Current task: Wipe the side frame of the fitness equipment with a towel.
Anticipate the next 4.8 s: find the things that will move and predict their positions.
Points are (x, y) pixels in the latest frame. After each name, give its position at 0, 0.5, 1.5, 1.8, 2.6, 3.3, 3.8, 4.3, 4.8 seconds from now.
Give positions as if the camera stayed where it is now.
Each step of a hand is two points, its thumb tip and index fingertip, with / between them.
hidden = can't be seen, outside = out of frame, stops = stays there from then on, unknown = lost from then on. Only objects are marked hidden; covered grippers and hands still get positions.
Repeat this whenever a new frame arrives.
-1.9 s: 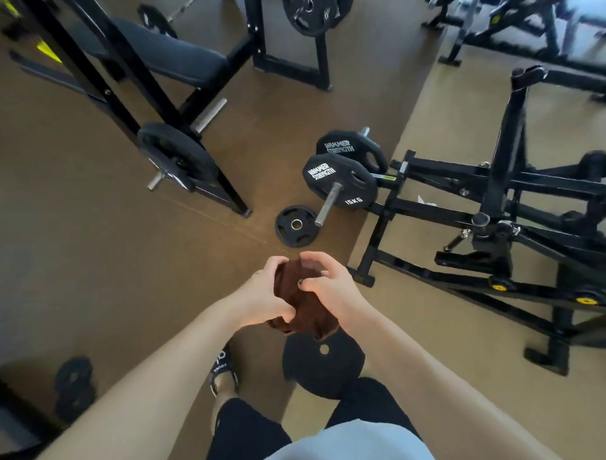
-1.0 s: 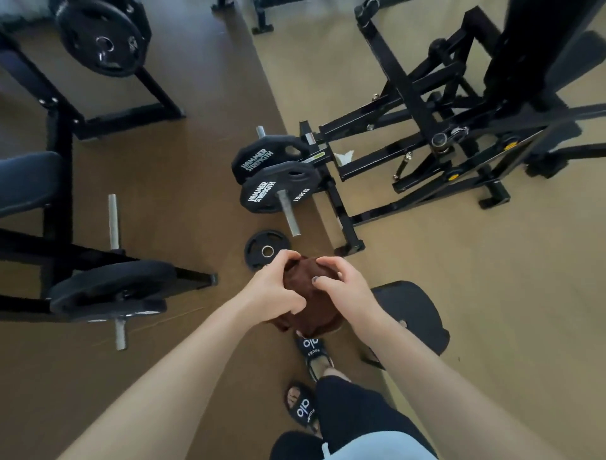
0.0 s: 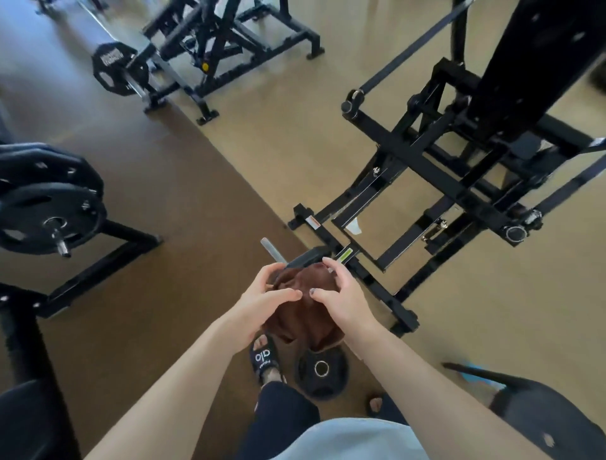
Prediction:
brown towel: (305, 307) (203, 226) (182, 114) (214, 99) (281, 147) (370, 172) (360, 196) (367, 187) (348, 209)
left hand: (302, 294)/(290, 264) (196, 209)/(200, 183) (183, 101)/(197, 84) (215, 89)/(233, 79) (286, 146)/(303, 144) (371, 165)/(385, 166) (385, 177)/(395, 182) (386, 186)/(385, 187) (387, 190)/(387, 192)
right hand: (309, 289)/(318, 259) (214, 201)/(226, 187) (196, 95)/(214, 95) (225, 91)/(247, 86) (290, 148)/(303, 153) (372, 172)/(383, 173) (354, 198)/(364, 206) (368, 178)/(379, 195) (350, 211)/(352, 220)

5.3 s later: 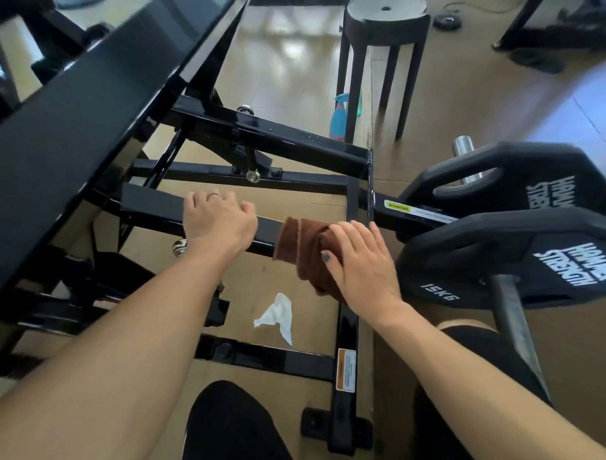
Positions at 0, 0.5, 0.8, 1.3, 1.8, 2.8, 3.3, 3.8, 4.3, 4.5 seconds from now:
brown towel: (311, 252) (337, 247) (344, 233) (348, 221) (355, 211) (275, 152) (312, 159) (345, 161) (287, 145) (328, 157)
left hand: (240, 199)/(225, 210) (240, 203)/(222, 214) (240, 204)/(224, 215) (239, 204)/(225, 218) (239, 201)/(230, 220) (241, 200)/(239, 224) stops
right hand: (326, 248)/(332, 231) (352, 208)/(349, 199) (355, 199)/(351, 193) (357, 184)/(353, 180) (342, 201)/(351, 184) (271, 141)/(275, 125) (308, 134)/(313, 137) (349, 136)/(350, 145) (287, 121)/(289, 132) (331, 130)/(331, 138)

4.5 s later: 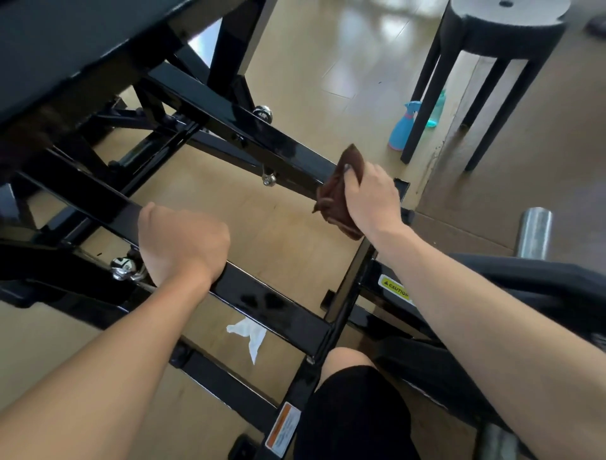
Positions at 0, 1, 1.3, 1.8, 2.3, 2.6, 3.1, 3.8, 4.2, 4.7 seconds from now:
brown towel: (339, 193) (360, 283) (395, 296) (339, 265) (450, 313) (391, 299) (394, 297) (326, 305) (289, 392) (285, 381)
left hand: (209, 222)/(205, 245) (218, 217)/(210, 253) (231, 214)/(219, 247) (303, 251)/(274, 273) (299, 250)/(275, 273) (297, 251)/(274, 274) (294, 249)/(275, 271) (283, 251)/(278, 264) (274, 322)/(278, 303) (256, 356)/(266, 350)
right hand: (350, 164)/(352, 171) (370, 257)/(385, 257) (401, 305)/(417, 267) (345, 269)/(368, 248) (453, 315)/(452, 288) (388, 269)/(390, 264) (396, 270)/(400, 271) (319, 303)/(331, 281) (287, 417)/(288, 383) (277, 397)/(276, 374)

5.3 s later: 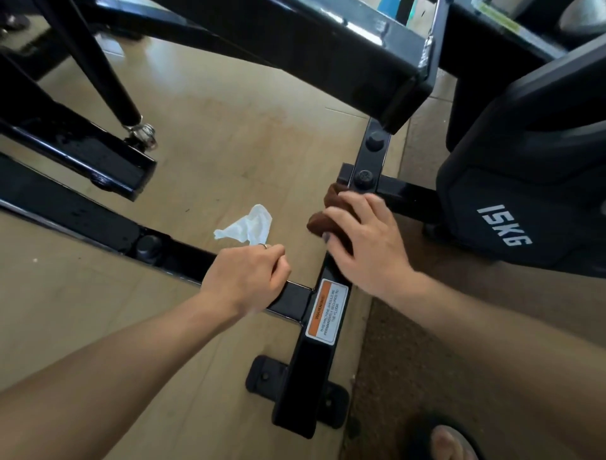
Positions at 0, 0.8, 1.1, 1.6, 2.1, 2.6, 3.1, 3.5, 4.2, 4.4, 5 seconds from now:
brown towel: (331, 216) (308, 302) (312, 272) (316, 267) (337, 181) (353, 187) (357, 187) (347, 216) (327, 244) (307, 288) (331, 241)
right hand: (328, 237)/(327, 214) (308, 340)/(298, 313) (323, 286)/(314, 267) (312, 296)/(307, 278) (335, 172)/(338, 162) (348, 193)/(362, 174) (351, 194)/(365, 177) (346, 219)/(355, 198) (333, 266)/(331, 239) (310, 325)/(305, 289) (328, 269)/(327, 240)

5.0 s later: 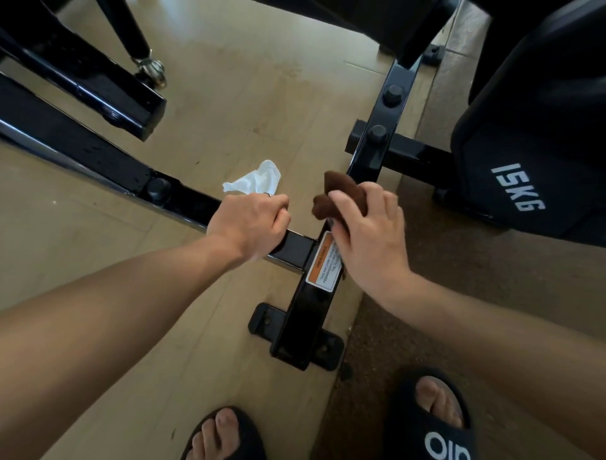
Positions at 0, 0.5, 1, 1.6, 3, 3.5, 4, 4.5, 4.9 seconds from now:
brown towel: (339, 196) (344, 168) (317, 216) (417, 157) (293, 241) (299, 245) (270, 242) (267, 251) (290, 259)
left hand: (282, 205)/(274, 217) (280, 205)/(271, 219) (284, 207)/(273, 219) (280, 207)/(271, 219) (243, 156)/(251, 151) (306, 251)/(286, 187) (255, 264)/(272, 226) (262, 220)/(260, 220) (289, 240)/(293, 196)
right hand: (333, 223)/(335, 195) (345, 186)/(342, 159) (321, 238)/(317, 212) (410, 169)/(421, 152) (277, 224)/(287, 194) (295, 213)/(308, 191) (280, 223)/(282, 200) (267, 226)/(276, 228) (285, 213)/(297, 216)

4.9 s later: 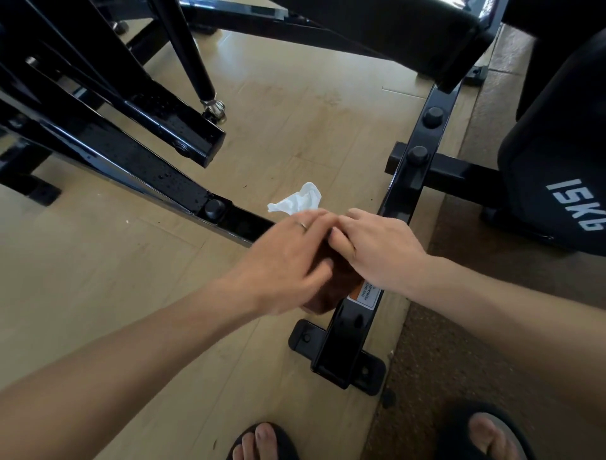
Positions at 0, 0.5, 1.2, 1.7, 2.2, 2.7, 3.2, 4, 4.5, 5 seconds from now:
brown towel: (331, 275) (318, 254) (287, 238) (305, 254) (261, 230) (259, 230) (194, 188) (151, 181) (89, 142) (185, 188)
left hand: (331, 257)/(335, 215) (323, 254)/(315, 237) (284, 229)/(274, 222) (311, 235)/(306, 224) (261, 223)/(257, 210) (247, 253)/(257, 200) (171, 203)/(185, 170) (151, 197)/(175, 157) (87, 163)/(97, 109) (171, 199)/(183, 162)
right hand: (327, 231)/(338, 234) (344, 226)/(334, 229) (350, 238)/(344, 245) (298, 203)/(303, 186) (262, 250)/(276, 200) (289, 264)/(275, 198) (285, 262)/(280, 203) (242, 240)/(246, 216) stops

